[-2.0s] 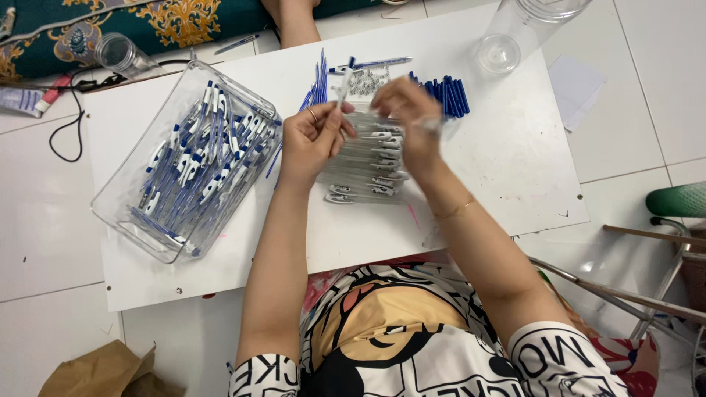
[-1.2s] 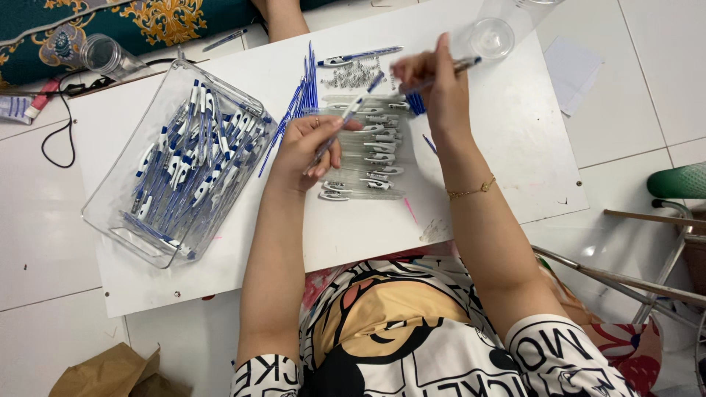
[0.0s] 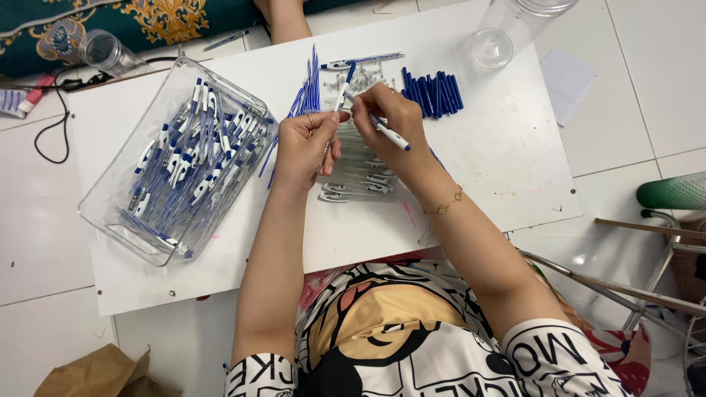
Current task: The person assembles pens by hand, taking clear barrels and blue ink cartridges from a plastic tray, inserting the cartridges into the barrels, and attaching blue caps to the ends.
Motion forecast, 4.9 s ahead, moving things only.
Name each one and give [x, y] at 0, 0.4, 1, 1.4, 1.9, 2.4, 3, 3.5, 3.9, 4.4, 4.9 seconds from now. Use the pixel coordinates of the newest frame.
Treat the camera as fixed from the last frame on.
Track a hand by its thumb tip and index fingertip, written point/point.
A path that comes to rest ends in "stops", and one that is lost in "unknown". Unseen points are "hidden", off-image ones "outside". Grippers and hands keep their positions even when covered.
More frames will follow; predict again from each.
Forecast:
blue and white retractable pen: [383, 129] [417, 76] [454, 69] [443, 75] [381, 121] [388, 93] [420, 107] [384, 69] [391, 56] [420, 43] [369, 84]
clear pen barrel with white clip: [338, 108] [336, 128] [341, 134] [339, 137] [361, 136] [362, 273] [344, 161] [328, 60] [383, 49] [413, 39] [358, 66]
blue pen plunger cap: [351, 72] [372, 76] hidden hidden hidden hidden hidden hidden hidden hidden hidden
blue ink cartridge: [322, 145] [325, 149] [333, 149] [330, 151] hidden hidden hidden hidden hidden [338, 81] [333, 88]
left hand: [339, 115]/[347, 113] [340, 122]/[354, 129] [348, 125]/[360, 133] [347, 124]/[362, 130] [355, 142]/[351, 158] [385, 279]/[371, 241] [340, 266]/[362, 250] [319, 107]/[330, 109] [345, 89]/[350, 86] [320, 86]/[324, 86] [324, 85]/[331, 82]
right hand: [357, 100]/[359, 110] [390, 65]/[376, 88] [447, 73]/[463, 92] [430, 88]/[452, 102] [359, 115]/[356, 141] [371, 100]/[370, 121] [407, 117]/[404, 140] [364, 64]/[345, 72] [364, 60]/[367, 71] [395, 42]/[392, 58] [348, 89]/[347, 91]

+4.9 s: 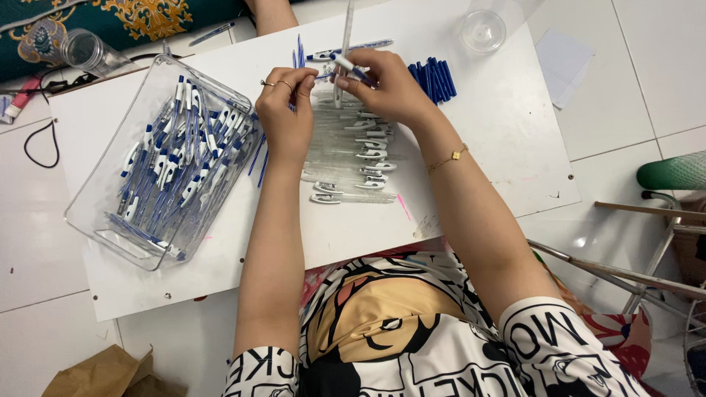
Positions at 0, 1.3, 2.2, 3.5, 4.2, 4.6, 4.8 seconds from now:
blue and white retractable pen: [356, 72] [430, 28] [438, 41] [447, 64] [428, 66] [431, 61] [438, 65]
clear pen barrel with white clip: [344, 53] [411, 35] hidden [457, 35] [440, 36] [447, 33] [451, 37]
left hand: [310, 74]/[317, 72] [293, 80]/[294, 72] [280, 122]/[283, 125] [354, 49]/[355, 39] [352, 45]/[360, 41] [362, 52]/[369, 38] [391, 81]/[385, 61]
right hand: [335, 78]/[334, 80] [410, 24]/[408, 43] [441, 55]/[434, 50] [428, 67]/[465, 84] [397, 86]/[448, 70] [402, 74]/[452, 69] [416, 86]/[456, 81]

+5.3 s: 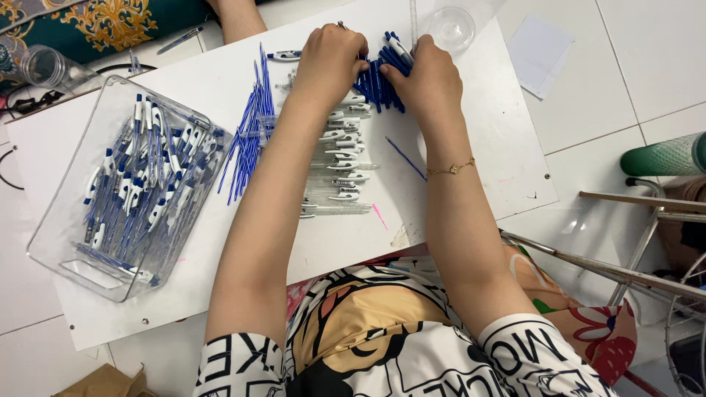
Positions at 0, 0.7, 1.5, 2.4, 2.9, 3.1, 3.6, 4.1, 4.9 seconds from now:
blue and white retractable pen: [399, 51] [395, 56] [368, 75] [394, 65] [368, 99] [327, 132] [310, 162] [331, 96] [319, 117]
clear pen barrel with white clip: [414, 24] [407, 22] [360, 40] [390, 34] hidden hidden hidden hidden hidden
clear pen barrel with white clip: hidden hidden hidden [80, 212] [67, 231] [91, 235] [199, 243] [255, 151] [268, 112]
blue pen plunger cap: hidden hidden hidden hidden [66, 192] [96, 200] [219, 212] [248, 97] [251, 60]
blue ink cartridge: hidden hidden hidden hidden [69, 251] [109, 235] [193, 201] [259, 174] hidden
left hand: [366, 65]/[360, 54] [225, 155]/[226, 148] [125, 206]/[113, 198] [83, 208]/[78, 202] [65, 222]/[56, 211] [93, 227]/[87, 217] [211, 238]/[210, 226] [257, 138]/[267, 129] [269, 110]/[281, 94]
right hand: [383, 68]/[415, 62] [375, 77]/[414, 66] [368, 87]/[371, 90] [397, 79]/[393, 81] [371, 114]/[377, 125] [325, 146]/[321, 130] [318, 172]/[310, 157] [313, 94]/[320, 123] [291, 111]/[295, 113]

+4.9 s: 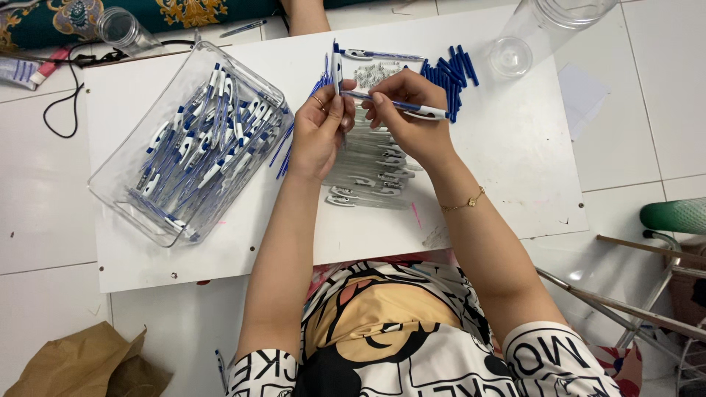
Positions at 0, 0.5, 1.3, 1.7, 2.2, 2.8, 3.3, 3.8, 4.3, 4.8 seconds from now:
blue and white retractable pen: [395, 105] [391, 108] [427, 79] [456, 64] [432, 99] [401, 108] [389, 139] [435, 73] [487, 51] [448, 76]
clear pen barrel with white clip: [339, 97] [334, 96] [370, 127] [371, 130] [341, 114] [347, 108] [352, 103] [359, 122] [354, 128] [353, 125]
blue pen plunger cap: [336, 47] [330, 45] [385, 73] [413, 88] [365, 63] [366, 64] [371, 57] [396, 72] [465, 46] hidden
blue ink cartridge: hidden hidden hidden hidden [333, 135] hidden hidden hidden [344, 146] [343, 143]
left hand: [342, 95]/[353, 83] [337, 95]/[347, 79] [373, 126]/[380, 121] [375, 132]/[391, 127] [345, 104]/[360, 100] [350, 104]/[361, 101] [355, 107]/[359, 94] [365, 121]/[380, 113] [364, 119]/[375, 121] [363, 115]/[375, 115]
right hand: [372, 95]/[374, 98] [370, 98]/[367, 97] [402, 70]/[393, 101] [436, 52]/[431, 94] [393, 79]/[382, 80] [369, 93]/[375, 97] [365, 106]/[371, 112] [408, 62]/[400, 91] [452, 44]/[462, 72] [443, 83]/[459, 97]

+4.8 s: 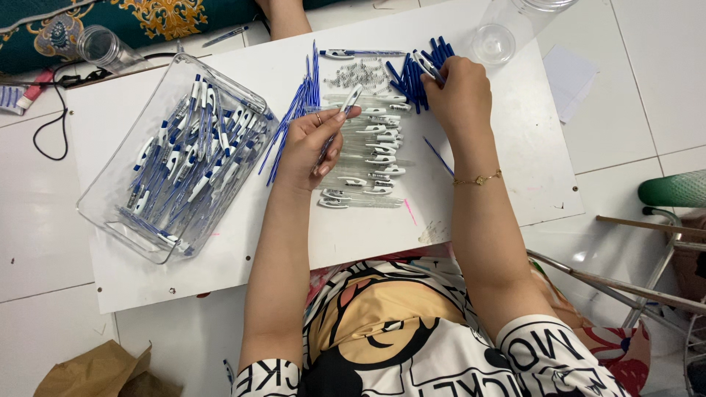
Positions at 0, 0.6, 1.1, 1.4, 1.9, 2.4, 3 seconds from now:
blue and white retractable pen: [430, 69] [372, 96] [390, 89] [434, 64] [452, 41] [448, 43] [407, 52]
clear pen barrel with white clip: [336, 128] [337, 145] [329, 137] [326, 136] [330, 97] [330, 98] [279, 151]
blue ink cartridge: [328, 147] [331, 151] [340, 129] [383, 93] [403, 68] [407, 70] [374, 79]
left hand: [345, 117]/[358, 116] [350, 127]/[360, 136] [339, 121]/[341, 143] [335, 119]/[332, 147] [339, 83]/[348, 98] [335, 86]/[343, 107] [285, 165]/[288, 175]
right hand: [426, 77]/[443, 90] [356, 102]/[354, 125] [370, 95]/[369, 103] [415, 62]/[410, 72] [437, 46]/[434, 57] [434, 48]/[441, 66] [389, 71]/[399, 81]

